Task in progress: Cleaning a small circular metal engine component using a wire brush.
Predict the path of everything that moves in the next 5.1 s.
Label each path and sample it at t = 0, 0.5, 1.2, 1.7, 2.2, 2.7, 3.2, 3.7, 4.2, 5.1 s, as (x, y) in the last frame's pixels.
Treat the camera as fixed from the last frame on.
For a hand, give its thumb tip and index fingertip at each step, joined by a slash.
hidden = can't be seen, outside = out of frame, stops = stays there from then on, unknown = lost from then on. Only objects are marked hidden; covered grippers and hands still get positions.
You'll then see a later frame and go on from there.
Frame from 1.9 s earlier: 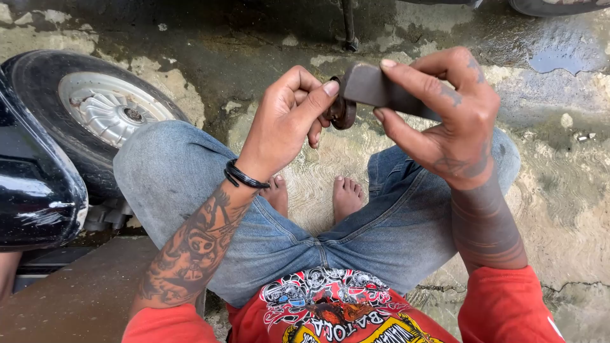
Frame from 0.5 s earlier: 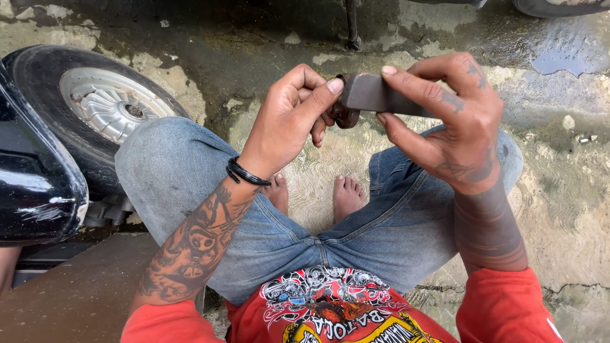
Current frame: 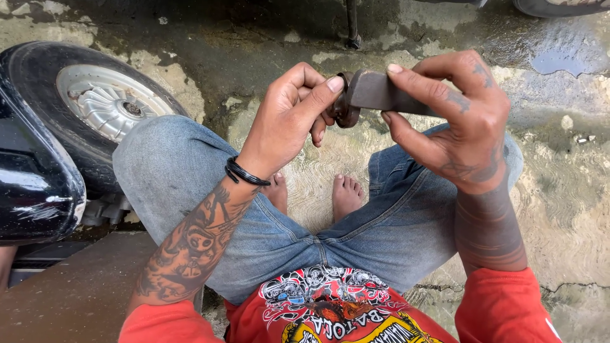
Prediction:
round metal engine part: (344, 103) (341, 102) (341, 95) (351, 92) (354, 91) stops
wire brush with dark handle: (401, 94) (399, 95) (413, 86) (403, 105) (394, 114) (393, 116) (394, 110) (395, 111) (395, 111) (398, 106)
left hand: (334, 87)/(329, 99) (331, 86)/(327, 98) (325, 85)/(320, 96) (331, 94)/(335, 87) (334, 100)/(337, 88) (339, 106)/(333, 90) (342, 109)/(330, 87) stops
right hand: (389, 111)/(392, 70) (388, 113)/(390, 72) (398, 101)/(409, 55) (397, 112)/(407, 60) (389, 123)/(409, 68) (387, 123)/(414, 68) (391, 116)/(419, 64) (391, 119)/(420, 68) (392, 119)/(421, 68) (395, 114)/(427, 65)

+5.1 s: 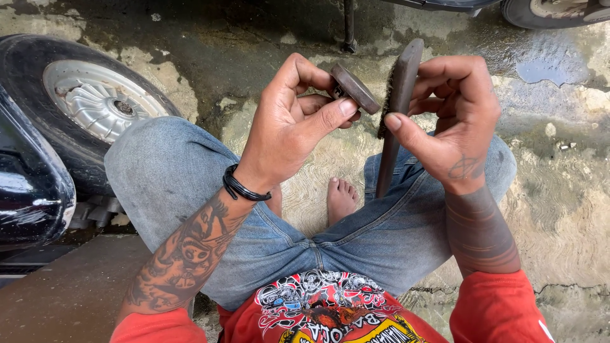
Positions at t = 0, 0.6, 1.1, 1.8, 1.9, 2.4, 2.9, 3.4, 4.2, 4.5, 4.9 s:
right hand: (393, 118)/(427, 69) (396, 118)/(427, 71) (392, 120)/(424, 71) (394, 121)/(427, 69) (385, 130)/(413, 78) (389, 125)/(419, 70) (390, 115)/(418, 68) (385, 122)/(413, 73) (387, 121)/(420, 70) (384, 128)/(416, 78) (385, 122)/(420, 74)

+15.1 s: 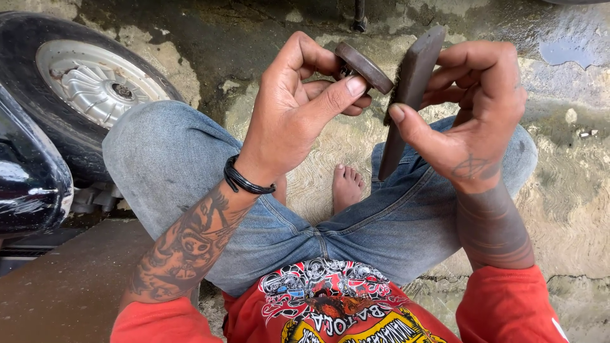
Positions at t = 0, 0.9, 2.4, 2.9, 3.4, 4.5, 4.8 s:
round metal engine part: (364, 69) (364, 69) (365, 69) (368, 69) (367, 70) (371, 83) (377, 83)
wire brush with dark handle: (407, 95) (407, 102) (410, 96) (412, 95) (412, 95) (420, 122) (419, 124)
left hand: (351, 89)/(332, 74) (351, 92)/(335, 75) (354, 92)/(333, 77) (356, 93)/(336, 75) (356, 92)/(335, 77) (368, 109)/(366, 43) (373, 114)/(375, 52)
right hand: (399, 108)/(450, 57) (397, 117)/(447, 65) (403, 109)/(454, 58) (405, 108)/(455, 57) (406, 107)/(458, 57) (447, 99)/(446, 50) (449, 86)/(407, 42)

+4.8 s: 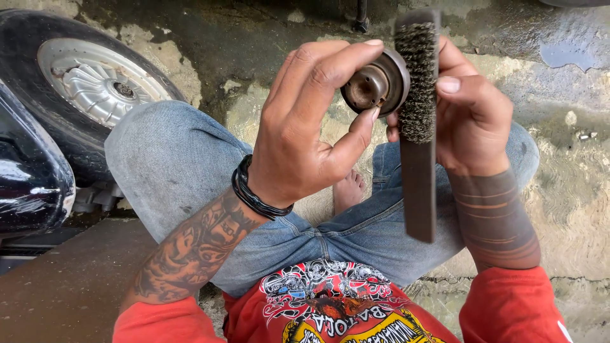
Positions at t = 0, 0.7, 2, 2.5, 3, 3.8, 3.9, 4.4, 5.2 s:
round metal engine part: (376, 82) (394, 92) (409, 113) (414, 107) (414, 116) (423, 125) (423, 125) (420, 130) (400, 115)
wire brush with dark handle: (417, 124) (411, 136) (431, 141) (426, 143) (424, 133) (448, 101) (449, 101) (449, 106) (438, 107)
left hand: (372, 113)/(374, 50) (379, 121)/(398, 84) (402, 141)/(407, 86) (407, 134)/(410, 98) (411, 140)/(415, 110) (418, 159)/(416, 102) (417, 159)/(416, 103) (417, 163)/(419, 113) (407, 145)/(404, 74)
right hand: (448, 86)/(407, 41) (434, 96)/(389, 74) (441, 128)/(406, 66) (451, 122)/(396, 60) (455, 126)/(390, 65) (459, 159)/(412, 52) (458, 160)/(413, 52) (452, 168)/(413, 54) (418, 150)/(409, 38)

